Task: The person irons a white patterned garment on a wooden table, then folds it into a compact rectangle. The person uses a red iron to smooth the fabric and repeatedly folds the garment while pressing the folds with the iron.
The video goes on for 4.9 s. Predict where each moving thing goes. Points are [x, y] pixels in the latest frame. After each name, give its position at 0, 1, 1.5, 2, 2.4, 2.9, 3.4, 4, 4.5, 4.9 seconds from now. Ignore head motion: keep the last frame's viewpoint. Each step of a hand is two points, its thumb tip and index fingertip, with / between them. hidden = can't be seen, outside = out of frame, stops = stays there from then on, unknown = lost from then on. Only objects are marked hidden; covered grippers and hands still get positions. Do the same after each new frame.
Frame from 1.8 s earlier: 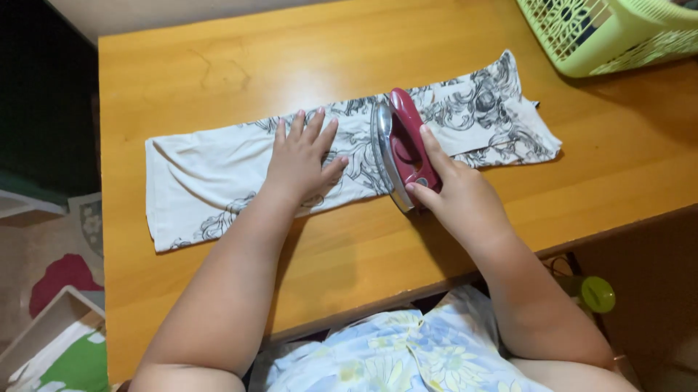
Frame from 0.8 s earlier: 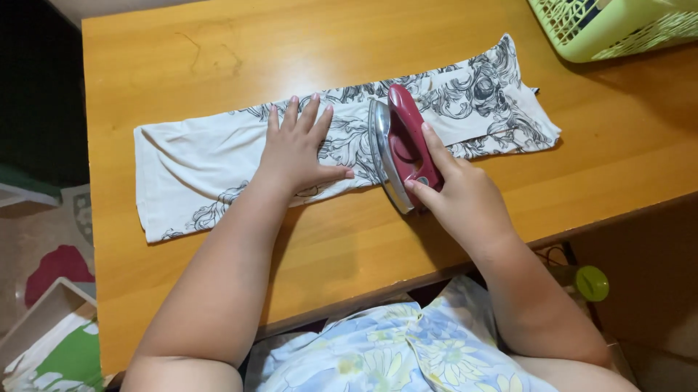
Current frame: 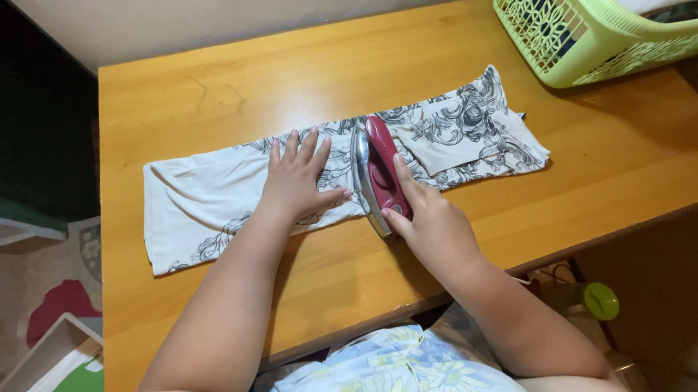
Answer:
red clothes iron: [378, 176] [377, 169] [373, 156] [366, 152] [369, 161] [365, 150] [378, 175] [364, 142] [423, 193] [432, 135]
right hand: [385, 213]/[397, 156] [382, 205]/[391, 146] [375, 190]/[385, 131] [371, 184]/[381, 125] [374, 195]/[381, 135] [368, 178]/[378, 120] [384, 210]/[392, 151] [369, 167]/[379, 112] [437, 222]/[448, 165] [432, 163]/[452, 114]

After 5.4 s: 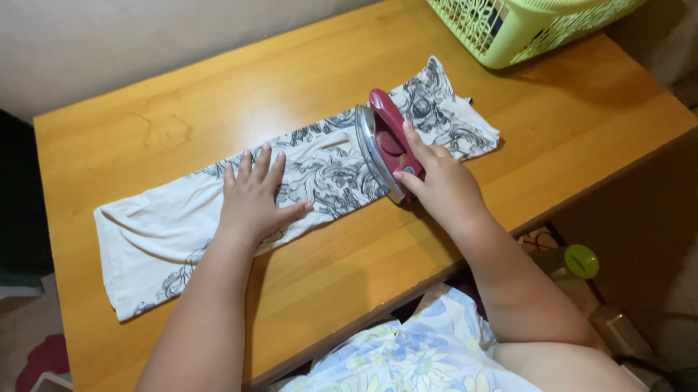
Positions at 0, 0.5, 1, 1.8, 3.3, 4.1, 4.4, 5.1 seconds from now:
red clothes iron: [386, 147] [524, 136] [556, 128] stops
white garment with black pattern: [298, 184] [298, 184] [298, 184] [306, 185] [368, 154] stops
left hand: [311, 207]/[281, 155] [310, 211]/[280, 155] [240, 186]/[203, 160] [126, 249]/[116, 258] [338, 171]/[319, 150] [309, 127]/[305, 125] [293, 137]/[298, 127] [320, 133]/[324, 120]
right hand: [396, 177]/[404, 123] [537, 158]/[557, 126] [557, 150]/[594, 117] [313, 151]/[315, 122] [324, 129]/[317, 139] [329, 177]/[331, 143] [345, 173]/[321, 119] [351, 183]/[357, 142]

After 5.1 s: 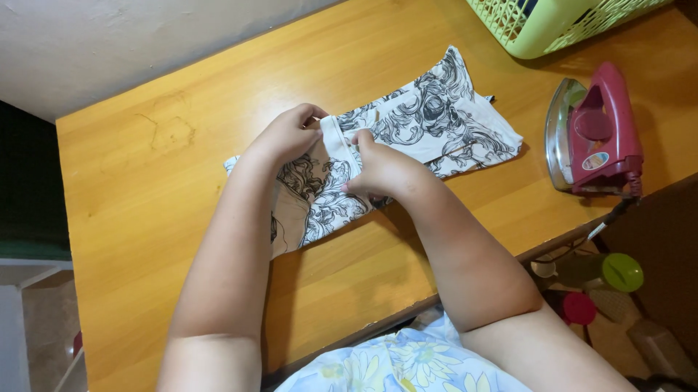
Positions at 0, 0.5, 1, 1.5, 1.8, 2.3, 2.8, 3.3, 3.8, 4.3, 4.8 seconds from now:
left hand: [318, 135]/[325, 120] [328, 122]/[335, 113] [249, 137]/[262, 124] [236, 156]/[233, 159] [240, 161]/[235, 163] [240, 157]/[233, 160] [241, 158]/[235, 160] [241, 158]/[234, 160] [238, 160]/[232, 160] [268, 167]/[265, 144] [266, 164]/[263, 143]
right hand: [345, 193]/[355, 147] [361, 201]/[364, 155] [345, 136]/[347, 113] [304, 147]/[319, 122] [334, 124]/[334, 121] [311, 139]/[308, 128] [256, 236]/[243, 204] [253, 276]/[237, 247] [305, 150]/[316, 126] [269, 219]/[273, 180] [399, 162]/[410, 131]

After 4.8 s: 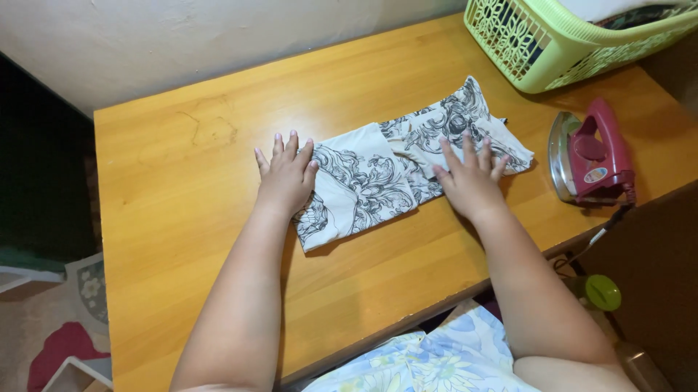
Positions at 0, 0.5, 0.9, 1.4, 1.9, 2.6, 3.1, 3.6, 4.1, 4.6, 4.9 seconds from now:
red clothes iron: [589, 154] [589, 154] [590, 160] [523, 140] [390, 177] [371, 149] [376, 156] [369, 152] [381, 181] [369, 155] [381, 188]
left hand: [315, 161]/[311, 143] [321, 163]/[314, 144] [280, 152]/[279, 153] [292, 155]/[288, 149] [321, 174]/[318, 146] [319, 179]/[317, 151] stops
right hand: [434, 167]/[442, 142] [473, 168]/[491, 146] [593, 182]/[616, 189] [536, 176]/[558, 155] [399, 209]/[423, 181] [369, 177]/[391, 144] [382, 180]/[374, 120] [372, 168]/[371, 110] [391, 216]/[383, 145] [374, 175]/[368, 114] [390, 218]/[382, 154]

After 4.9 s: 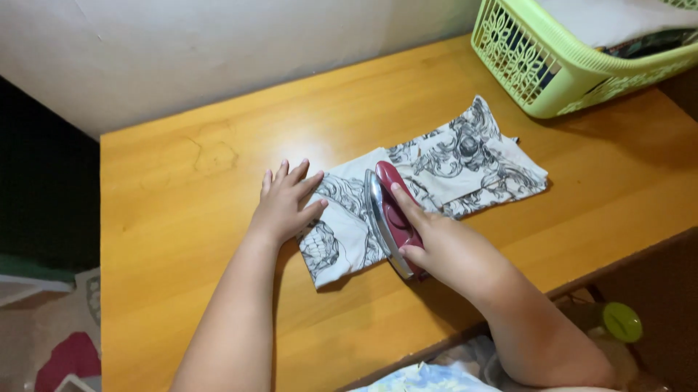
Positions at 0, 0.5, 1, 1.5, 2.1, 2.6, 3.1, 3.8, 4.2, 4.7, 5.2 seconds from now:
red clothes iron: [394, 220] [366, 188] [385, 219] [379, 212] [361, 184] [385, 237] [361, 194] [356, 192] [375, 233] [350, 194] [374, 241]
right hand: [405, 253]/[395, 186] [373, 205]/[368, 146] [392, 244]/[386, 182] [388, 235]/[378, 175] [363, 197]/[362, 139] [395, 267]/[386, 199] [365, 218]/[358, 155] [358, 207]/[355, 154] [387, 260]/[377, 197] [352, 206]/[349, 150] [385, 280]/[377, 205]

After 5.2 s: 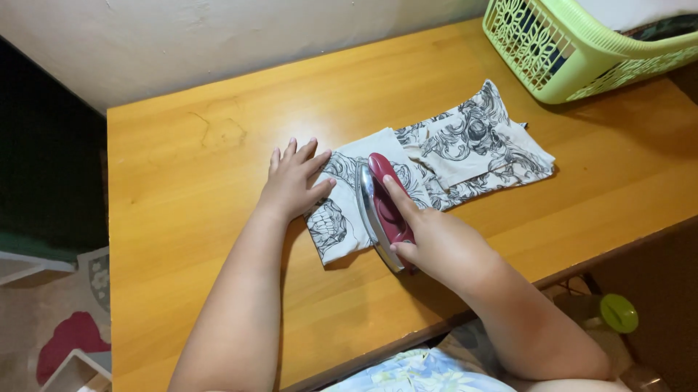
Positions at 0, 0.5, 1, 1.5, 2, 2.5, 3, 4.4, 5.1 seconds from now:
red clothes iron: [385, 212] [367, 177] [372, 195] [370, 202] [354, 179] [373, 221] [331, 196] [321, 203] [336, 198]
left hand: [333, 184]/[330, 154] [332, 185]/[330, 154] [321, 171]/[329, 153] [321, 172]/[328, 153] [321, 172]/[322, 144] [309, 165]/[298, 165] [294, 169]/[289, 167] [288, 167]/[287, 168] [289, 165]/[287, 167]
right hand: [395, 251]/[389, 178] [371, 204]/[366, 138] [378, 227]/[371, 156] [380, 234]/[370, 166] [357, 203]/[355, 139] [389, 259]/[376, 190] [341, 221]/[329, 159] [327, 224]/[320, 160] [340, 221]/[332, 158]

